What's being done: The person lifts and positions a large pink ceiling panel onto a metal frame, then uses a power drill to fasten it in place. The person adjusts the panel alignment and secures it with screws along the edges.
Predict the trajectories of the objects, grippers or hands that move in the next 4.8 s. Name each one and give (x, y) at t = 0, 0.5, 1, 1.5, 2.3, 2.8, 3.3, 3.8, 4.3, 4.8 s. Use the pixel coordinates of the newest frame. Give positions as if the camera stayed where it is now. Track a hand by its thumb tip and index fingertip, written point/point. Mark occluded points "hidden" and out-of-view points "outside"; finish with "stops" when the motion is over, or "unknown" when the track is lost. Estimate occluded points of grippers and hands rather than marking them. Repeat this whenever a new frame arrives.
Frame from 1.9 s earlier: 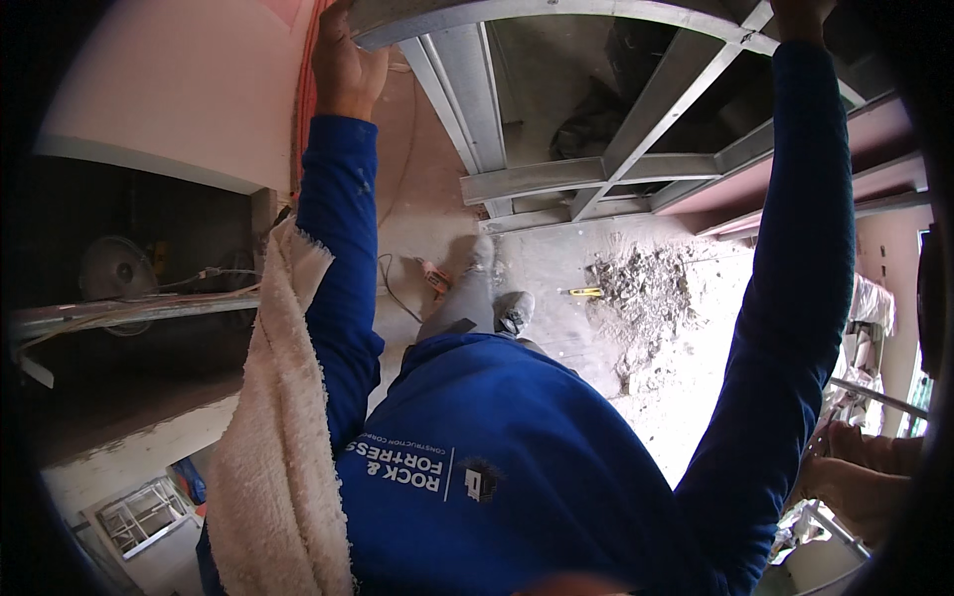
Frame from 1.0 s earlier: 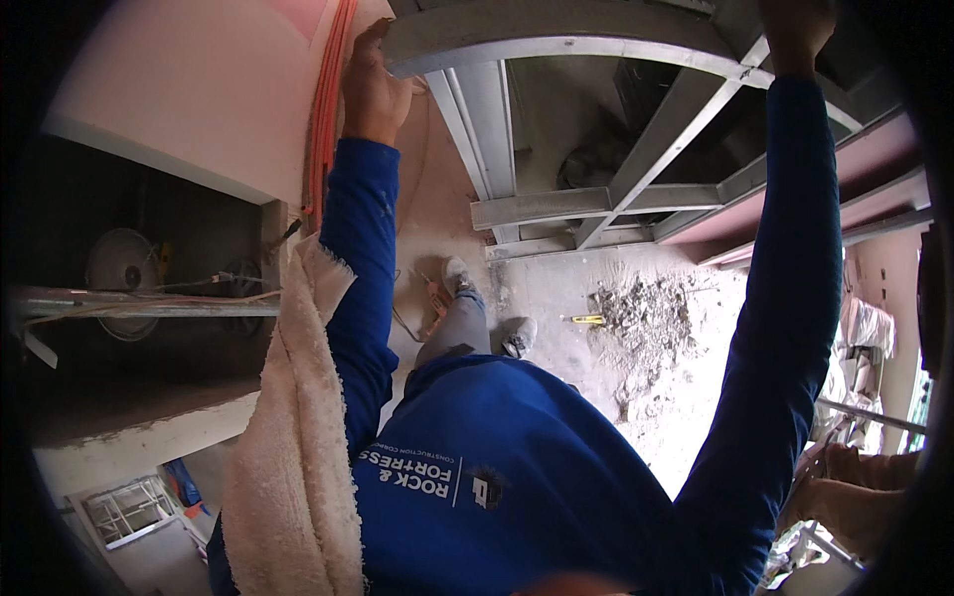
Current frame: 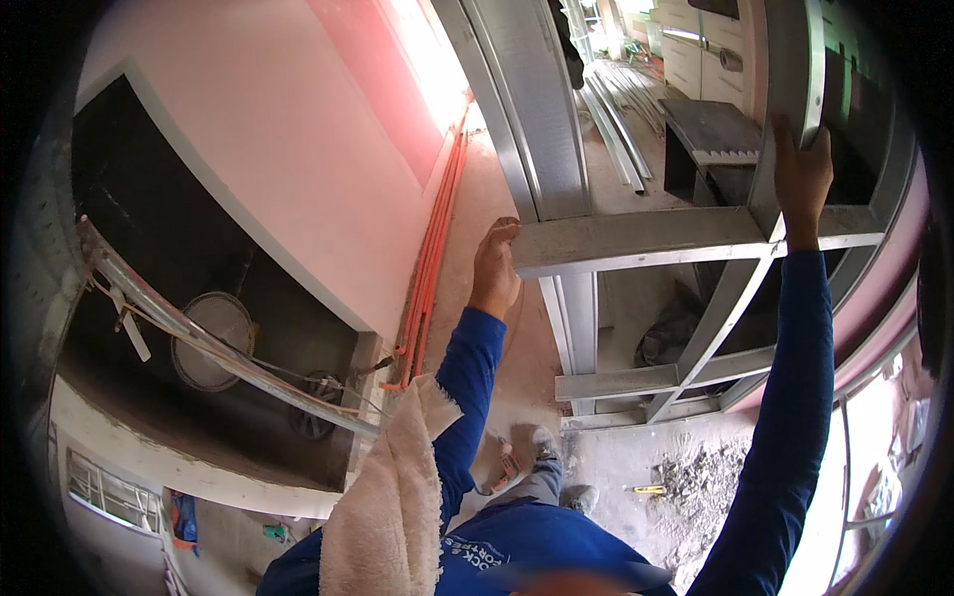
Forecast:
left hand: (517, 237)/(519, 229) (481, 201)/(481, 199) (482, 29)/(412, 24) (386, 53)/(428, 30) (515, 148)/(506, 144) (528, 146)/(519, 159) (535, 249)/(532, 193) (543, 271)/(551, 205) (502, 158)/(515, 114) (522, 148)/(535, 118)
right hand: (774, 117)/(799, 135) (773, 118)/(795, 135) (773, 118)/(798, 135) (769, 118)/(793, 137) (784, 124)/(814, 125) (844, 163)/(852, 123) (863, 185)/(879, 149) (863, 159)/(888, 154) (646, 212)/(704, 213) (620, 236)/(630, 244)

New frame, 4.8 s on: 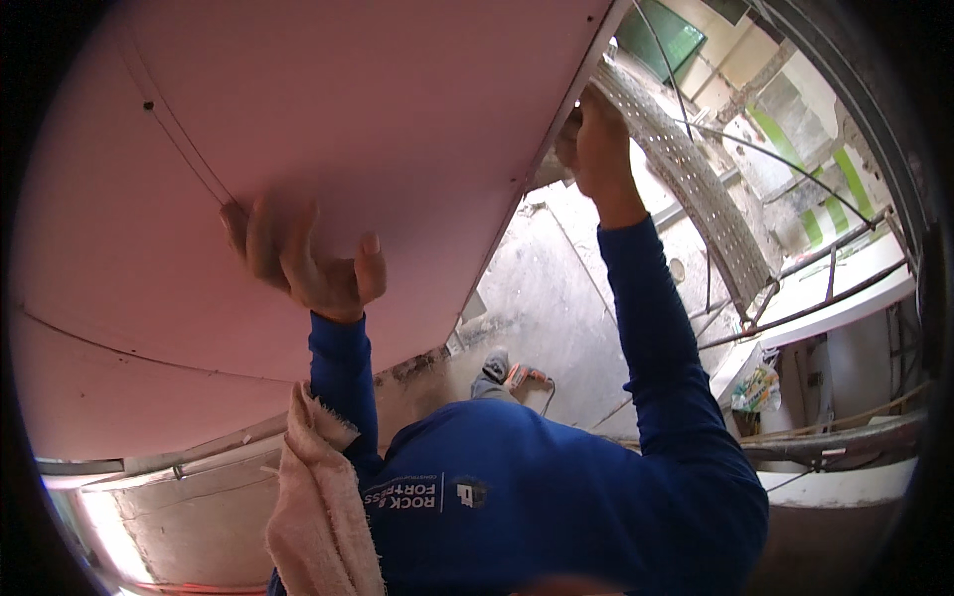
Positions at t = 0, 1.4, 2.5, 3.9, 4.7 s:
left hand: (362, 235)/(308, 197) (376, 211)/(335, 186) (363, 227)/(325, 198) (354, 230)/(321, 210) (350, 222)/(317, 206)
right hand: (576, 82)/(555, 91) (561, 109)/(561, 103) (545, 108)/(517, 123) (526, 116)/(512, 143) (527, 107)/(510, 132)

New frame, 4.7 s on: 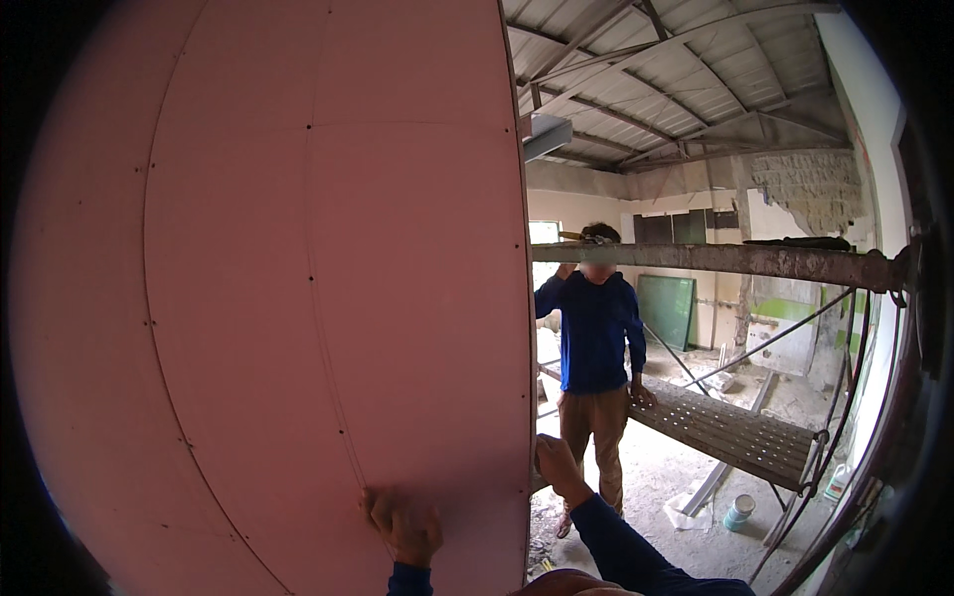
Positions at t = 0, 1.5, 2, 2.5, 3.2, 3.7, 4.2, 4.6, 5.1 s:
left hand: (430, 508)/(410, 497) (422, 507)/(403, 493) (430, 509)/(410, 493) (437, 507)/(412, 493) (438, 509)/(415, 493) (435, 508)/(414, 495) (407, 514)/(394, 499) (436, 474)/(432, 460) (484, 442)/(448, 423)
right hand: (534, 435)/(529, 453) (535, 443)/(536, 456) (529, 449)/(530, 450) (535, 447)/(535, 445) (539, 437)/(535, 444) (536, 436)/(532, 445) (518, 443)/(519, 455) (592, 443)/(589, 443) outside

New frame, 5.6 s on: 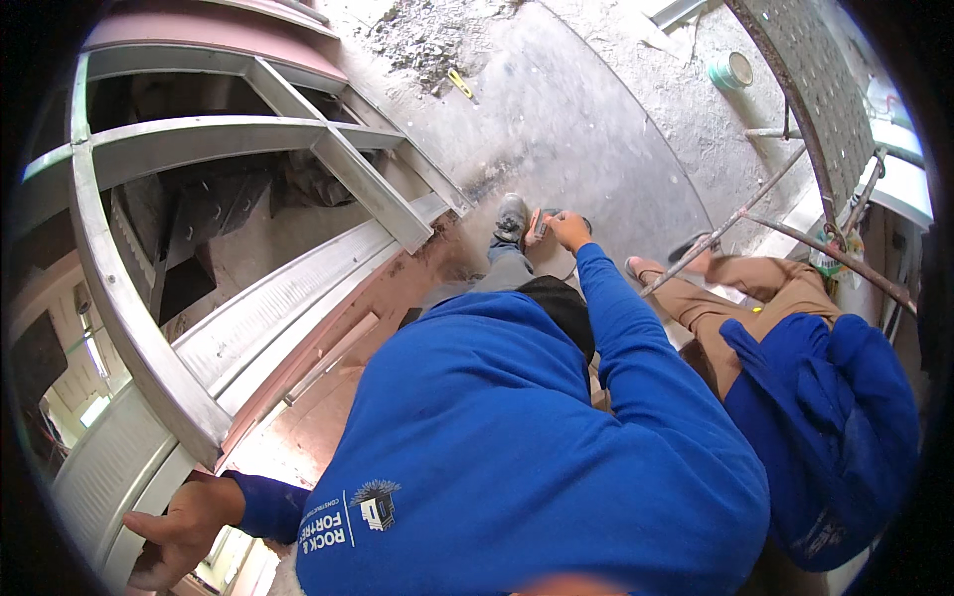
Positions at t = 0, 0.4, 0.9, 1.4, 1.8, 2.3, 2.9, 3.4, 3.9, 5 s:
left hand: (121, 510)/(122, 546) (123, 516)/(130, 561) (142, 542)/(128, 538) (149, 548)/(143, 583) (150, 545)/(136, 581) (151, 540)/(132, 576) (156, 545)/(133, 557) (150, 533)/(143, 586) (154, 534)/(147, 589) (156, 518)/(152, 577)
right hand: (546, 219)/(552, 225) (545, 208)/(555, 214) (544, 194)/(552, 198) (531, 187)/(541, 191) (525, 180)/(534, 184) (528, 177)/(535, 183) (529, 179)/(536, 185) (529, 177)/(536, 185) (530, 174)/(536, 181) (531, 167)/(537, 172)

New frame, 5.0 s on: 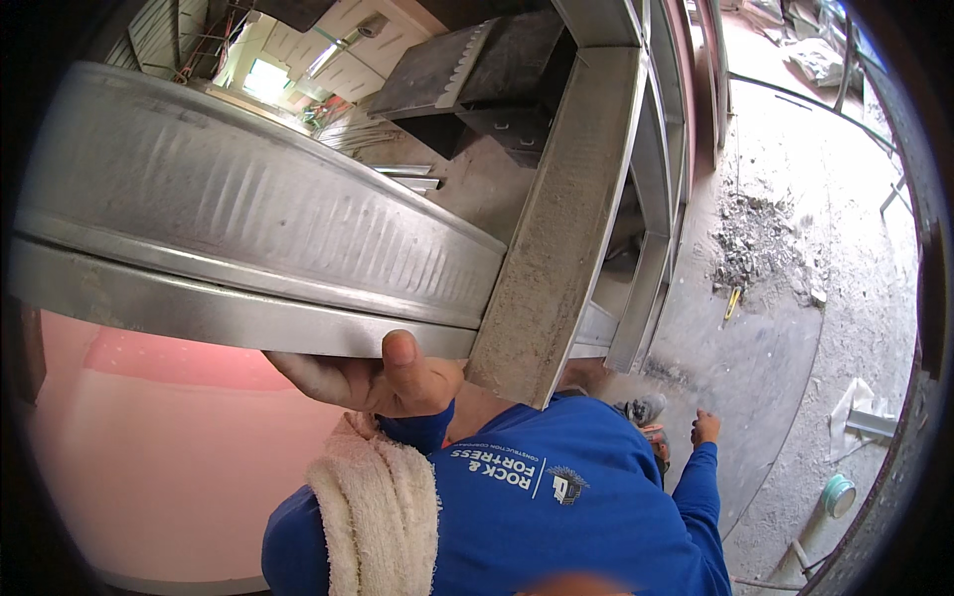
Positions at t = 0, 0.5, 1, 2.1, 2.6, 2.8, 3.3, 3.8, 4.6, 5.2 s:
left hand: (386, 333)/(256, 318) (356, 342)/(252, 310) (347, 348)/(256, 312) (344, 372)/(280, 313) (368, 353)/(280, 302) (372, 350)/(280, 305) (367, 348)/(292, 310) unknown

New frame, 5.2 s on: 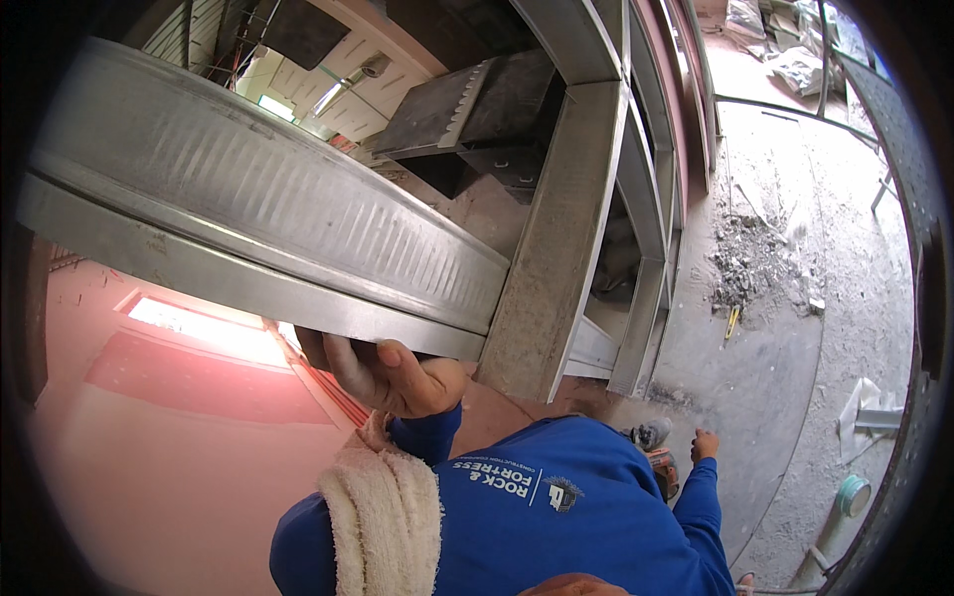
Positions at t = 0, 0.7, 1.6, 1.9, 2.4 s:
left hand: (389, 353)/(314, 306) (381, 368)/(326, 306) (390, 350)/(332, 313) (360, 365)/(324, 316) (497, 383)/(497, 309)
right hand: (697, 427)/(696, 431) (696, 427)/(694, 434) (694, 430)/(690, 438) (684, 433)/(681, 440) (639, 446)/(645, 445)

